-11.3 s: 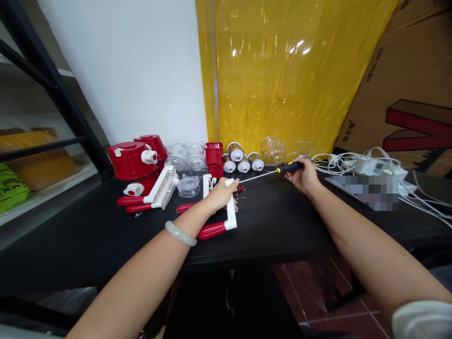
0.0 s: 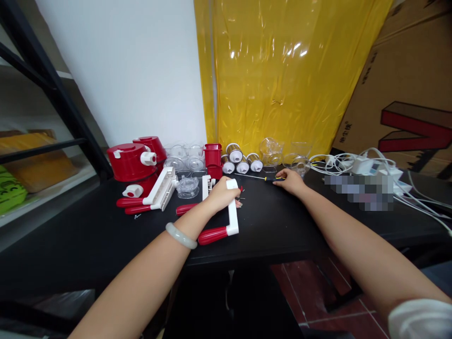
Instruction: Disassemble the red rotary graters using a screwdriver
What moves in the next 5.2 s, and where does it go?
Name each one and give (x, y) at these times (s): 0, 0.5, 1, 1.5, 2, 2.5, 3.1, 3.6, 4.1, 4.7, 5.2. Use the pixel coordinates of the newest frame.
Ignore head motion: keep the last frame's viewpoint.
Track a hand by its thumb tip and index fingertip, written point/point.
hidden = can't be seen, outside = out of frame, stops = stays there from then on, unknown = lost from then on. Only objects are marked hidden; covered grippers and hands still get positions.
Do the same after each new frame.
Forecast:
black and yellow screwdriver: (264, 179) (265, 178) (276, 177) stops
white crank with red grip: (232, 215) (232, 216) (225, 207) (222, 200) (226, 204) (223, 194) (224, 196) (227, 194) (230, 193) (225, 186) (226, 193)
white crank cover plate: hidden hidden hidden hidden hidden hidden hidden hidden hidden (240, 171) (252, 168)
left hand: (240, 195)/(234, 183) (242, 191)/(232, 182) (227, 166)/(226, 173) (224, 163)/(225, 173) (229, 164)/(229, 175) (232, 167)/(229, 158) (240, 178)/(240, 164) (241, 174)/(240, 159) (245, 174)/(243, 158) (234, 163)/(232, 148) (226, 157)/(226, 154)
right hand: (273, 184)/(278, 178) (276, 180)/(275, 176) (240, 175)/(239, 175) (229, 177)/(229, 178) (231, 174)/(235, 179) (237, 169)/(236, 182) (232, 177)/(235, 182) (233, 174)/(239, 178) (236, 173)/(240, 177) (248, 158)/(253, 167) (264, 154)/(270, 162)

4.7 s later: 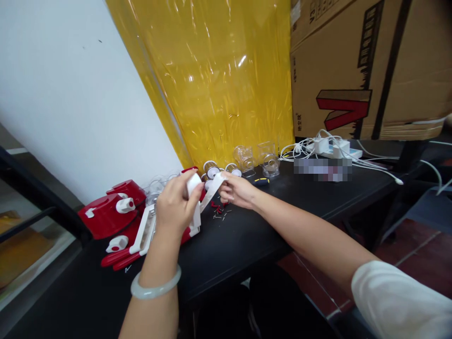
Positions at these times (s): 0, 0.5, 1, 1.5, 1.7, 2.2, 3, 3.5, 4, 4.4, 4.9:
white crank with red grip: (196, 214) (203, 217) (225, 228) (227, 230) stops
white crank cover plate: (212, 191) (225, 184) (234, 176) (229, 180) (229, 180) (230, 181) (190, 188) (187, 212) (191, 216) (190, 217) (186, 208)
left hand: (203, 187)/(198, 174) (196, 183)/(197, 179) (226, 199)/(216, 192) (230, 210)/(226, 199) (231, 210)/(229, 202) (228, 203)/(222, 193) (190, 194)/(187, 194) (189, 219)/(182, 211) (192, 222)/(188, 215) (194, 223)/(185, 223) (200, 200)/(194, 202)
right hand: (216, 177)/(223, 184) (232, 168)/(238, 173) (242, 163)/(247, 169) (239, 166)/(243, 171) (238, 165)/(243, 171) (238, 167)/(242, 172) (229, 172)/(230, 179) (227, 177)/(228, 182) (227, 178)/(228, 182) (227, 178)/(227, 183) (227, 182)/(226, 187)

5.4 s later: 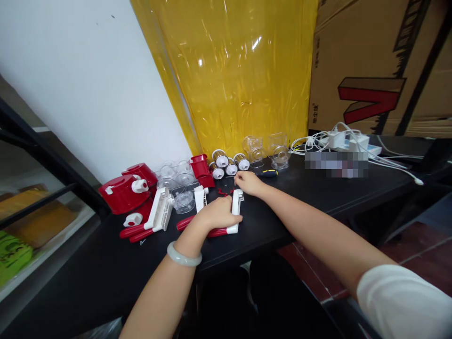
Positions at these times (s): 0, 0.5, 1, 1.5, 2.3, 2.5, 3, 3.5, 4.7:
white crank with red grip: (235, 213) (220, 194) (220, 195) (220, 198) (218, 199) (218, 199) (219, 199) (219, 199) (223, 194)
left hand: (242, 217)/(235, 211) (222, 189)/(219, 189) (223, 191)/(220, 192) (224, 192)/(223, 194) (224, 192)/(224, 195) (223, 192)/(224, 195) (224, 192)/(225, 196) (224, 191)/(225, 196) (226, 194)/(223, 193)
right hand: (235, 180)/(236, 184) (232, 176)/(227, 175) (225, 185)/(222, 185) (225, 187)/(223, 188) (227, 188)/(224, 188) stops

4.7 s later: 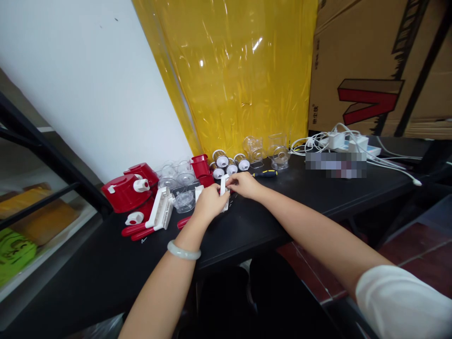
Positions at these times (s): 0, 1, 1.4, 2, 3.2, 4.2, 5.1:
white crank with red grip: (223, 193) (226, 190) (227, 189) (218, 180) (218, 183) (226, 187) (224, 183)
left hand: (226, 193)/(224, 193) (227, 196)/(222, 192) (226, 195)/(224, 189) (219, 188)/(217, 178) (221, 191)/(218, 184) (227, 186)/(225, 176) (225, 178)/(220, 175)
right hand: (229, 187)/(225, 187) (233, 193)/(230, 191) (232, 195)/(228, 194) (226, 186)/(224, 181) (233, 191)/(230, 192) (226, 176)/(230, 167) (228, 172)/(230, 167)

